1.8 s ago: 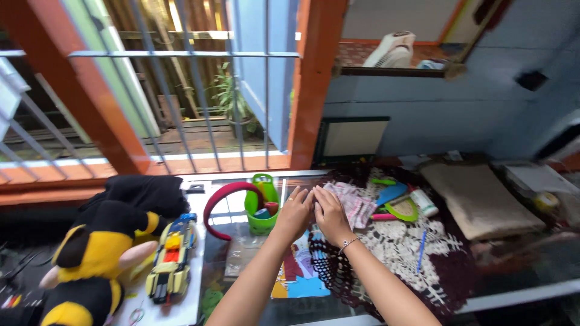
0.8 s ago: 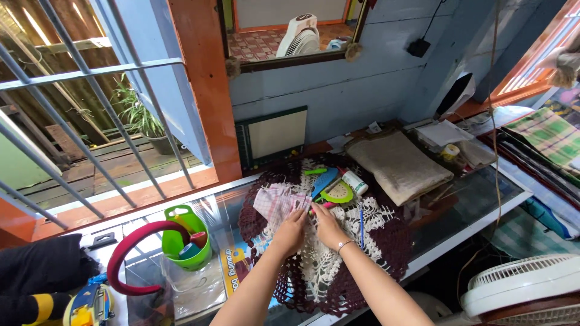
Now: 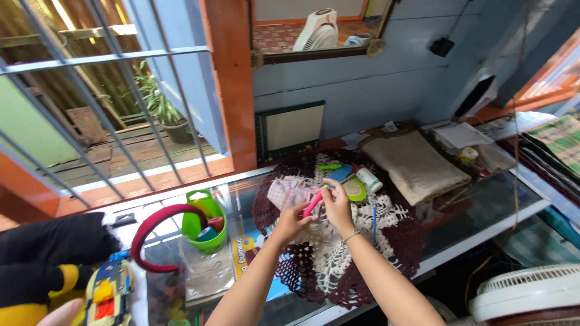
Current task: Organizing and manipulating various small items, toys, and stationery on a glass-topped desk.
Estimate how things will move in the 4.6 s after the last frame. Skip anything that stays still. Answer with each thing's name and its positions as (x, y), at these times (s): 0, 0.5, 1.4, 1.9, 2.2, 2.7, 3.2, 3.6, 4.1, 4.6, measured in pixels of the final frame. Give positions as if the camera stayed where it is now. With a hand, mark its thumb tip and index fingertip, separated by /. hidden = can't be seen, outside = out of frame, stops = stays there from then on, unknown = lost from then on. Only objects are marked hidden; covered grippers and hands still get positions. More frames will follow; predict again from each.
pink pen: (314, 201) (268, 186) (218, 208) (207, 221) (205, 216) (213, 208) (220, 205) (217, 206) (215, 206) (210, 206)
left hand: (314, 219)/(310, 203) (260, 192)/(254, 184) (188, 199)/(203, 190) (168, 205)/(184, 209) (162, 203)/(182, 204) (158, 204)/(180, 190) (160, 204)/(180, 189) (162, 206)/(183, 189) (159, 206)/(183, 190) (171, 204)/(191, 191)
right hand: (323, 189)/(322, 182) (286, 190)/(284, 188) (230, 218)/(222, 217) (213, 233)/(207, 225) (214, 227)/(208, 219) (230, 213)/(220, 213) (240, 208)/(229, 209) (238, 209)/(227, 208) (233, 209)/(223, 208) (217, 221)/(213, 210)

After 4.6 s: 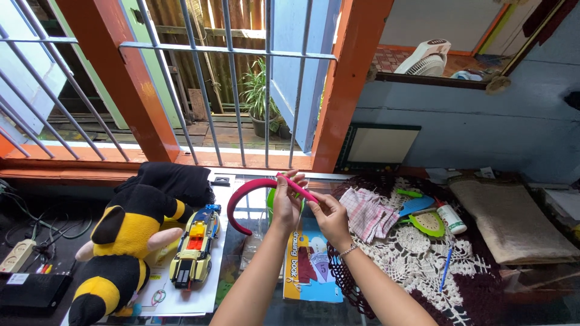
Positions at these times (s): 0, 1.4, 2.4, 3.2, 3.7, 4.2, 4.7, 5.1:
pink pen: (301, 190) (301, 195) (282, 193) hidden hidden (273, 202) stops
left hand: (278, 177)/(294, 171) (279, 177)/(283, 168) (265, 179)/(268, 168) (273, 201)/(277, 188) (284, 204)/(287, 191) (340, 205)/(340, 190) (384, 227)/(391, 214) (379, 240)/(391, 224)
right hand: (310, 203)/(308, 193) (313, 206)/(316, 190) (293, 197)/(293, 192) (283, 210)/(278, 201) (293, 206)/(290, 193) (345, 214)/(347, 197) (398, 232)/(405, 219) (414, 245)/(421, 235)

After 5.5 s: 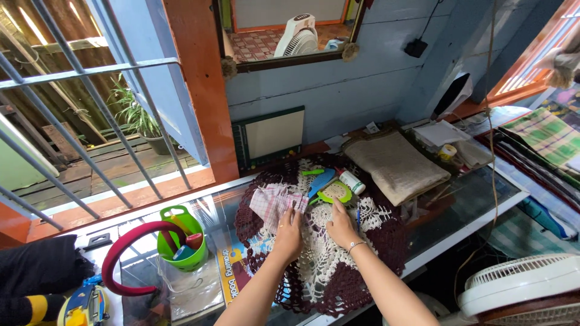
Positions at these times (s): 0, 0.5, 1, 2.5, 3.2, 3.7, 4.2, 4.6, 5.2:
green kiwi-shaped hand fan: (335, 193) (363, 201) (327, 191) (186, 206) (188, 217) stops
left hand: (295, 235)/(297, 209) (303, 228)/(302, 213) (296, 220)/(299, 216) (173, 250)/(169, 236) (175, 251)/(172, 237) (218, 248)/(216, 233) (269, 233)/(270, 218) (290, 226)/(288, 209) (294, 221)/(287, 199)
right hand: (330, 221)/(335, 201) (360, 216)/(359, 207) (331, 215)/(328, 206) (188, 227)/(189, 220) (190, 238)/(195, 231) (227, 226)/(226, 214) (290, 214)/(289, 200) (313, 207)/(313, 195) (310, 199)/(310, 187)

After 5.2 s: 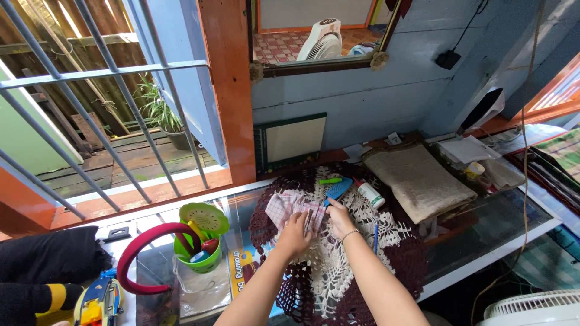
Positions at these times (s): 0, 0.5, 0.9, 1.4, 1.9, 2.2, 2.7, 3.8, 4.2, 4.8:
blue comb: (337, 191) (334, 189) (351, 191) (300, 208) (262, 225) (266, 227) (270, 232) (274, 236) (267, 229) (261, 228)
pink checkered cloth: (294, 208) (294, 210) (293, 213) (289, 218) (299, 215) (300, 200) (280, 218) (291, 203) (272, 214) (297, 205)
left hand: (310, 232)/(304, 209) (307, 233)/(302, 212) (308, 230)/(302, 213) (290, 228)/(302, 235) (263, 246)/(265, 248) (265, 249)/(267, 253) (266, 256)/(268, 259) (267, 255)/(276, 248) (259, 249)/(268, 241) (252, 250)/(256, 259)
right hand: (327, 210)/(327, 198) (323, 201)/(321, 193) (342, 202)/(344, 197) (303, 222)/(307, 216) (293, 243)/(299, 236) (291, 217)/(297, 218) (279, 217)/(283, 212) (285, 216)/(281, 205) (275, 240)/(264, 229) (294, 223)/(288, 207)

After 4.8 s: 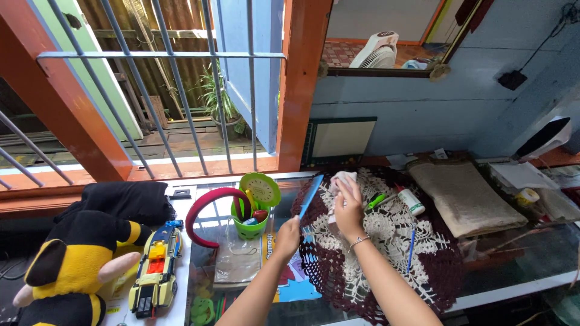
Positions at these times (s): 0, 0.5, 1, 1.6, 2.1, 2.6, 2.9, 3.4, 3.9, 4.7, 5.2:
blue comb: (308, 198) (308, 202) (307, 193) (312, 203) (314, 198) (310, 195) (314, 196) (312, 186) (292, 182) (321, 195) (312, 191)
pink checkered cloth: (343, 183) (316, 189) (303, 201) (327, 187) (336, 184) (316, 200) (329, 191) (315, 201) (310, 215) (327, 194) (306, 208)
left hand: (296, 217)/(298, 226) (304, 223)/(302, 220) (302, 221)/(298, 216) (306, 226)/(304, 223) (307, 224)/(306, 221) (303, 219)/(302, 217) (302, 214)/(307, 223) (295, 207)/(310, 210) (296, 203)/(306, 202) (304, 203)/(315, 206) (280, 201)/(309, 197)
right hand: (341, 195)/(338, 181) (317, 210)/(306, 197) (311, 220)/(300, 206) (329, 204)/(320, 188) (331, 202)/(324, 187) (317, 222)/(308, 208) (330, 211)/(321, 193) (318, 223)/(309, 208) (314, 239)/(304, 225) (327, 208)/(321, 195) (312, 230)/(300, 218)

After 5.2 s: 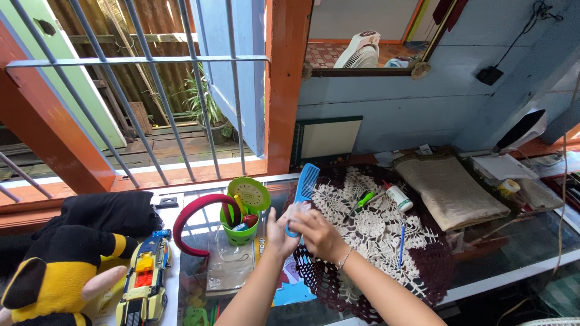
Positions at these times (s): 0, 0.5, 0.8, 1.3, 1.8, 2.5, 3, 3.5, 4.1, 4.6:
blue comb: (303, 195) (302, 197) (303, 196) (306, 196) (308, 196) (301, 201) (309, 204) stops
pink checkered cloth: (297, 213) (300, 219) (324, 201) (317, 198) (316, 195) (311, 199) (321, 192) (324, 190) (329, 188) (338, 200)
left hand: (271, 207)/(300, 201) (281, 205)/(301, 204) (298, 216)/(299, 207) (296, 214)/(297, 208) (298, 213)/(301, 207) (301, 223)/(302, 210) (306, 223)/(309, 210) (303, 226)/(307, 213) (302, 224)/(305, 212) (294, 214)/(293, 205)
right hand: (304, 235)/(292, 224) (306, 241)/(293, 229) (325, 220)/(316, 212) (316, 219)/(308, 204) (313, 215)/(305, 201) (311, 219)/(302, 202) (318, 215)/(311, 198) (322, 208)/(316, 193) (324, 205)/(319, 189) (334, 212)/(330, 199)

